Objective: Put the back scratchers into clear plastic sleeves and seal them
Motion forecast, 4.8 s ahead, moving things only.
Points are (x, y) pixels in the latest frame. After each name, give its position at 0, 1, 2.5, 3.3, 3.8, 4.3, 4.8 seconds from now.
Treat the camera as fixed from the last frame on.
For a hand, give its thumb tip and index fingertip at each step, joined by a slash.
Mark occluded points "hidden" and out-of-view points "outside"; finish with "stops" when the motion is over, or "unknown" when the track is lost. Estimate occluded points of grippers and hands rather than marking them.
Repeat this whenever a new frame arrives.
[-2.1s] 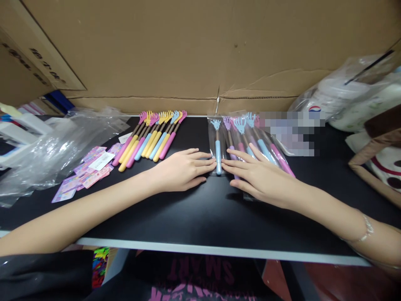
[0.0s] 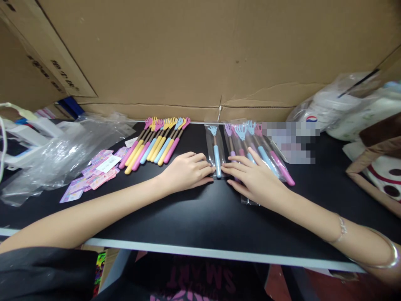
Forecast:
left hand: (215, 178)/(212, 170) (216, 184)/(211, 172) (214, 181)/(221, 171) (214, 181)/(212, 172) (213, 179)/(211, 174) (214, 180)/(216, 171) (214, 180)/(213, 170)

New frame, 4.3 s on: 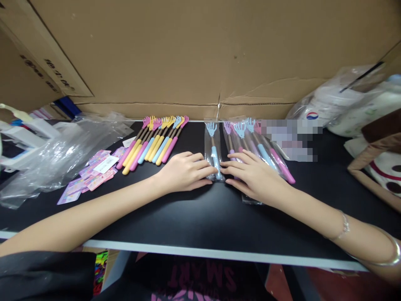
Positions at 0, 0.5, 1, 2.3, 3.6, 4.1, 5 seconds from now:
blue back scratcher in clear sleeve: (214, 151) (214, 152) (212, 152) (213, 151) (214, 153) (215, 153) (244, 134)
left hand: (213, 179)/(215, 170) (213, 179)/(211, 169) (213, 179)/(214, 169) (209, 168)/(207, 166) (208, 168)/(215, 164) (208, 168)/(215, 163) (206, 163)/(209, 164)
right hand: (226, 179)/(220, 172) (226, 179)/(219, 166) (228, 181)/(215, 169) (226, 181)/(218, 168) (215, 139)/(216, 141) (212, 145)/(211, 142) (237, 120)/(233, 115)

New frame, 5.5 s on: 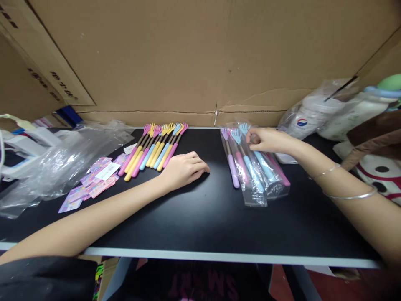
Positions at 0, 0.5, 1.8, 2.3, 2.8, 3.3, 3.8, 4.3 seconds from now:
clear plastic sleeve: hidden hidden hidden hidden hidden hidden (85, 145) (128, 121)
left hand: (205, 168)/(207, 171) (203, 167)/(208, 170) (203, 168)/(208, 170) (190, 164)/(193, 160) (108, 149)/(103, 147) (107, 144)/(105, 143) (101, 128)/(92, 130) (134, 107)/(135, 107)
right hand: (252, 147)/(249, 144) (249, 143)/(248, 144) (201, 208)/(199, 212) stops

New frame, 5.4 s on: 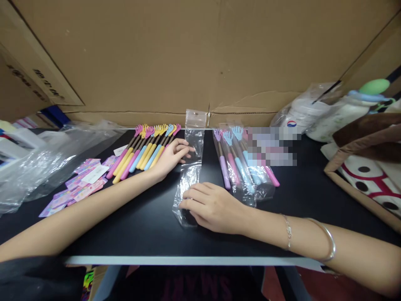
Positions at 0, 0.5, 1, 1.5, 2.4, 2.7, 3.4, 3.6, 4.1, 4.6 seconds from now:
clear plastic sleeve: (191, 166) (188, 171) (193, 167) (198, 160) (202, 163) (203, 162) (203, 148) (203, 151) (203, 151) (202, 145)
left hand: (191, 148)/(187, 146) (179, 143)/(178, 135) (198, 170)/(204, 158) (197, 184)/(205, 160) (199, 193)/(206, 161) (200, 194)/(209, 164) (190, 158)/(200, 137) (190, 156)/(199, 143) (189, 164)/(199, 146) (177, 149)/(188, 138)
right hand: (192, 206)/(182, 207) (191, 207)/(190, 210) (196, 201)/(194, 203) (203, 185)/(200, 179) (204, 173)/(206, 172) (208, 172)/(209, 176) (213, 149)/(215, 148) (210, 152)/(210, 151) (213, 149)/(214, 152) (218, 147)/(220, 142)

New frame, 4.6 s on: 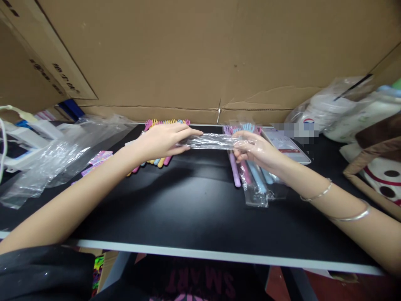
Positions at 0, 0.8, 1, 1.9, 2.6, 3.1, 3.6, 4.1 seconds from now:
clear plastic sleeve: (214, 141) (213, 137) (212, 137) (211, 139) (203, 131) (193, 122) (192, 126) (197, 134)
pink back scratcher: (175, 144) (175, 144) (175, 144) (175, 144) (175, 144) (174, 143) (187, 144) (207, 154)
left hand: (189, 145)/(199, 134) (186, 146)/(193, 128) (185, 146)/(192, 126) (180, 150)/(184, 133) (184, 140)/(189, 126) (176, 127)/(179, 117) (175, 130)/(179, 120) (181, 141)/(187, 127)
right hand: (231, 144)/(233, 139) (235, 142)/(236, 136) (234, 144)/(235, 137) (234, 143)/(234, 137) (226, 138)/(224, 141) (181, 151)/(173, 147) (187, 152)/(186, 148) (206, 152)/(208, 152)

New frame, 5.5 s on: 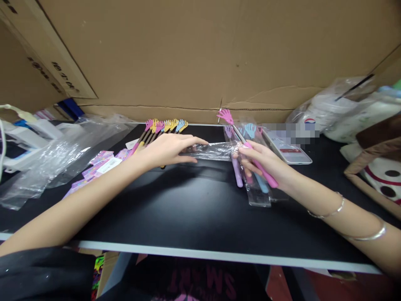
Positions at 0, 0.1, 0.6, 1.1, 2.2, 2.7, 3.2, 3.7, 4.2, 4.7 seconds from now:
clear plastic sleeve: (208, 151) (208, 152) (209, 155) (211, 160) (208, 152) (206, 146) (206, 149) (205, 153) (206, 154) (206, 159)
pink back scratcher: (246, 145) (247, 146) (249, 146) (247, 149) (260, 138) (262, 139) (258, 153) (257, 154) (255, 155) hidden
left hand: (197, 162)/(206, 144) (198, 162)/(206, 145) (197, 163)/(205, 148) (205, 170)/(213, 153) (199, 158)/(208, 146) (196, 156)/(204, 140) (196, 158)/(203, 143) (195, 161)/(204, 147) (196, 161)/(205, 148) (199, 164)/(209, 151)
right hand: (236, 146)/(237, 154) (236, 149)/(240, 154) (235, 150)/(238, 148) (235, 151)/(233, 150) (245, 141)/(246, 138) (269, 147)/(268, 149) (268, 158)/(268, 161) (265, 158)/(263, 161) (264, 159)/(260, 161) unknown

